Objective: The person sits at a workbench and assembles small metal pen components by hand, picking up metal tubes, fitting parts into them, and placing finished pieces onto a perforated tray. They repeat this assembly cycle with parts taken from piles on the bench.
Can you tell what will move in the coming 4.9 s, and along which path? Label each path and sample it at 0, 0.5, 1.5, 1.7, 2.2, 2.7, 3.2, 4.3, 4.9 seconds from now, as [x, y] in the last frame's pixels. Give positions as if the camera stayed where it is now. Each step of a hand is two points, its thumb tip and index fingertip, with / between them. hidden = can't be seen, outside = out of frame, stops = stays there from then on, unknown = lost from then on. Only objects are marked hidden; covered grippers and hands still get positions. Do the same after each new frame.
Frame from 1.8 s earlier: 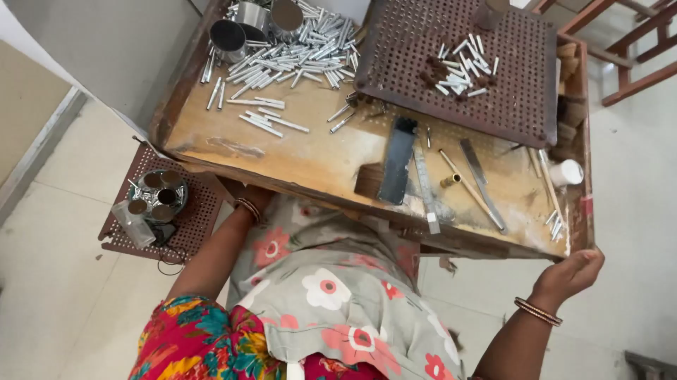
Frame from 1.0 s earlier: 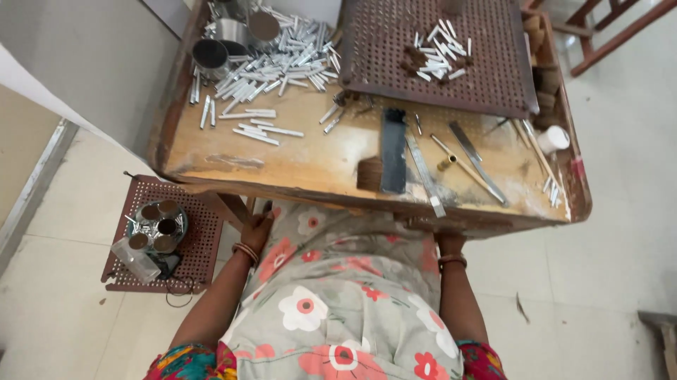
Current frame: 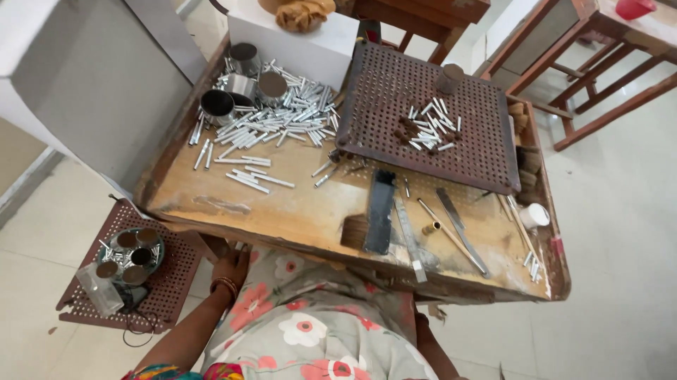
small brass cylinder cup: [432, 228] [432, 228] [432, 228] [432, 228] [432, 228] [432, 228] [432, 228] [426, 282] [430, 276]
small tuft of brown bristles: hidden hidden hidden hidden hidden [359, 287] [371, 309] [426, 277] [431, 271]
left hand: [249, 248]/[245, 259] [259, 291]/[259, 285] [317, 298]/[318, 250] [310, 281]/[298, 247] [334, 302]/[332, 281] [334, 305]/[333, 293] [365, 309]/[358, 307] [421, 276]/[439, 236] [438, 272]/[446, 200]
right hand: [418, 314]/[419, 312] [437, 342]/[439, 333] [347, 304]/[353, 295] [344, 297]/[344, 287] [345, 290]/[349, 287] [362, 291]/[370, 288] [371, 310]/[380, 304] [428, 275]/[428, 275] [416, 303]/[445, 264]

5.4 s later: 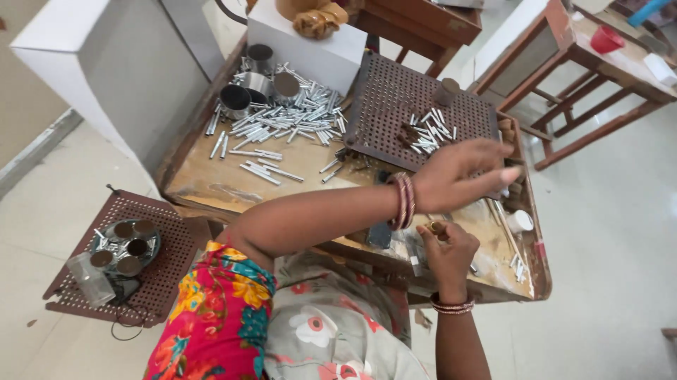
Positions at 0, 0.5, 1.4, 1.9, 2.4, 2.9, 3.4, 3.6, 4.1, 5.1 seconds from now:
small brass cylinder cup: [436, 228] [429, 227] [437, 228] [430, 228] [425, 232] [421, 237] [415, 233] stops
silver metal tube: [329, 165] [329, 165] [329, 165] [329, 165] [329, 165] [329, 165] [329, 165] [329, 165] [329, 165] [393, 254]
small tuft of brown bristles: [436, 225] [431, 224] [438, 225] [429, 226] [426, 230] [427, 234] [425, 247] [422, 250] [413, 250] [410, 260]
left hand: [510, 179]/[492, 188] [350, 202]/[341, 209] [338, 195]/[336, 195] [332, 198]/[334, 198] [336, 206]/[334, 205] [342, 212]/[340, 210] [413, 243]/[411, 243] [415, 245]/[410, 247] [410, 250]/[405, 253] [384, 258]/[389, 248]
right hand: [420, 226]/[431, 227] [414, 229]/[425, 226] [421, 227]/[432, 227] [413, 229]/[425, 231] [412, 233]/[422, 234] [430, 225]/[433, 229] [443, 251]/[439, 247] [436, 255]/[432, 248] [418, 251]/[421, 252] [424, 259]/[415, 256]

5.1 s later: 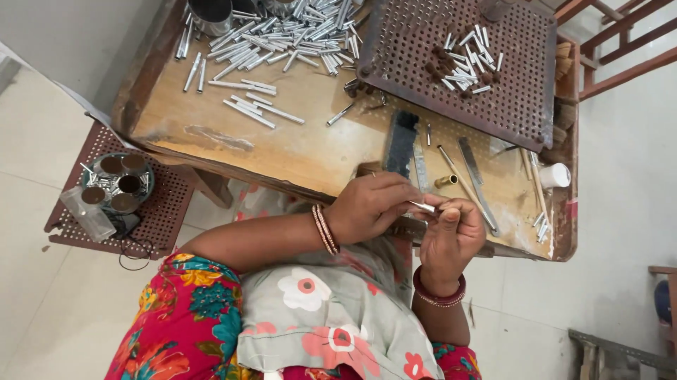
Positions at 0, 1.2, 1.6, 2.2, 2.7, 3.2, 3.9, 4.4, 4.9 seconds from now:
wooden stick with metal tip: [465, 188] [465, 188] [465, 188] [465, 188] [457, 173] [436, 211] [480, 184] [495, 186] [495, 186]
silver metal tube: [422, 206] [411, 206] [415, 210] [426, 210] [404, 173] [389, 149] [397, 165] [423, 220] [417, 222]
small tuft of brown bristles: [438, 210] [434, 212] hidden hidden hidden hidden [394, 157] [402, 173] [410, 188]
left hand: [409, 207]/[417, 197] [400, 207]/[408, 199] [408, 214]/[409, 203] [387, 201]/[400, 189] [400, 186]/[405, 181] [383, 152]/[386, 152] [398, 174]/[392, 173] [413, 210]/[420, 200] [411, 199]/[411, 204]
right hand: [456, 211]/[443, 206] [438, 222]/[445, 206] [421, 268]/[455, 200] [436, 216]/[436, 210] [457, 188]/[462, 181] [445, 219]/[455, 217] [484, 196]/[488, 193] [418, 224]/[424, 215] [419, 238]/[422, 227]

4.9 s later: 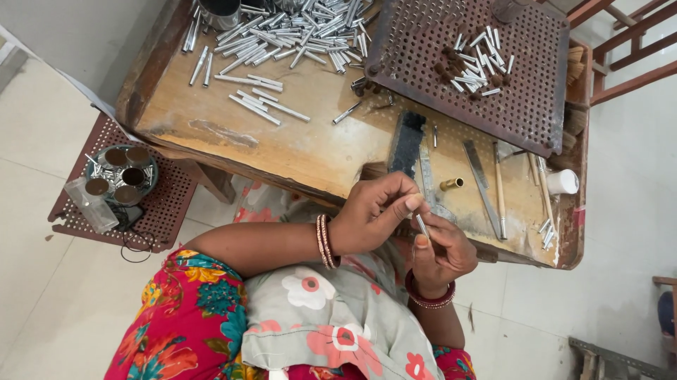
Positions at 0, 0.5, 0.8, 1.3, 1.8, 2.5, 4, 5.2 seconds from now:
silver metal tube: [421, 224] [418, 218] [423, 221] [443, 249] [441, 251] hidden hidden hidden
small tuft of brown bristles: [415, 190] [422, 205] [425, 205] [440, 233] [439, 239] hidden hidden hidden
small tuft of brown bristles: hidden hidden hidden hidden hidden hidden [404, 199] [436, 214]
left hand: [415, 201]/[415, 205] [423, 226]/[415, 226] [427, 223]/[411, 234] [405, 262]/[403, 255] [401, 255]/[403, 249] [373, 202]/[390, 158] [387, 195]/[381, 181] [431, 216]/[423, 218]
right hand: [421, 239]/[424, 228] [417, 227]/[420, 223] [401, 251]/[407, 239] [444, 254]/[447, 246] [445, 262]/[445, 250] [454, 161]/[455, 153] [409, 204]/[417, 202] [436, 220]/[440, 217]

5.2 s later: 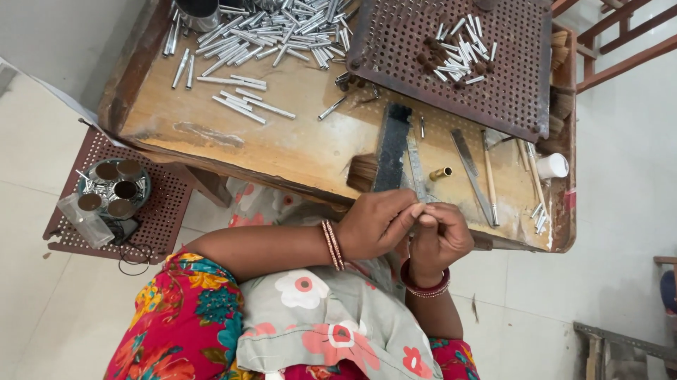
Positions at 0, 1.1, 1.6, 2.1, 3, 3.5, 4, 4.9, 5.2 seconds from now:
small brass cylinder cup: [441, 173] hidden [453, 171] [457, 175] [448, 172] [439, 174] stops
small tuft of brown bristles: [423, 207] hidden [454, 168] [459, 171] [449, 171] [446, 173] [449, 191] [450, 195] [462, 196]
left hand: [417, 209]/[411, 212] [444, 190]/[469, 141] [406, 151]/[392, 147] [348, 128]/[342, 116] [350, 141]/[345, 129] [351, 146]/[346, 132] [438, 186]/[436, 184] [362, 119]/[364, 103] [290, 45]/[289, 35]
right hand: [424, 213]/[429, 209] [423, 193]/[468, 149] [437, 170]/[451, 165] [440, 172]/[451, 174] [428, 173]/[443, 175] [448, 164]/[452, 166] [472, 197]/[464, 192] [459, 201]/[458, 198] [472, 199]/[471, 195]

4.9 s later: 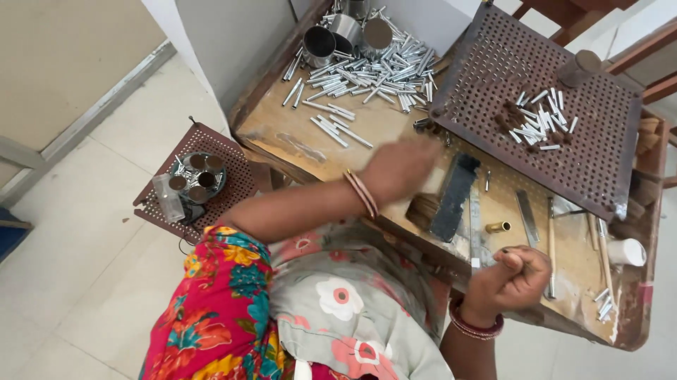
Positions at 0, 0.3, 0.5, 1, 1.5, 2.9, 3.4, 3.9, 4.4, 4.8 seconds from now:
wooden stick with metal tip: [551, 243] [551, 243] [551, 243] [551, 243] [551, 243] [551, 243] [557, 242] [476, 252] [530, 234] [567, 231]
silver metal tube: hidden hidden hidden [469, 249] [468, 253] [456, 248] [436, 196] [446, 198] [448, 205] [464, 253]
small tuft of brown bristles: [505, 251] [517, 254] [499, 249] [480, 257] [478, 260] hidden hidden hidden [442, 194] [459, 238]
left hand: [426, 163]/[430, 149] [372, 89]/[373, 81] [402, 115]/[407, 108] [458, 248]/[465, 240] [455, 252]/[465, 243] [449, 252]/[456, 244] [434, 199]/[435, 196] [442, 200]/[443, 200] [445, 212]/[441, 210] [459, 251]/[460, 235]
right hand: [514, 259]/[512, 256] [529, 259]/[527, 256] [517, 253]/[518, 250] [495, 260]/[485, 253] [481, 258]/[484, 256] [463, 265]/[465, 251] [555, 252]/[558, 254] [478, 263]/[488, 261] [530, 245]/[537, 237] [460, 254]/[468, 248]

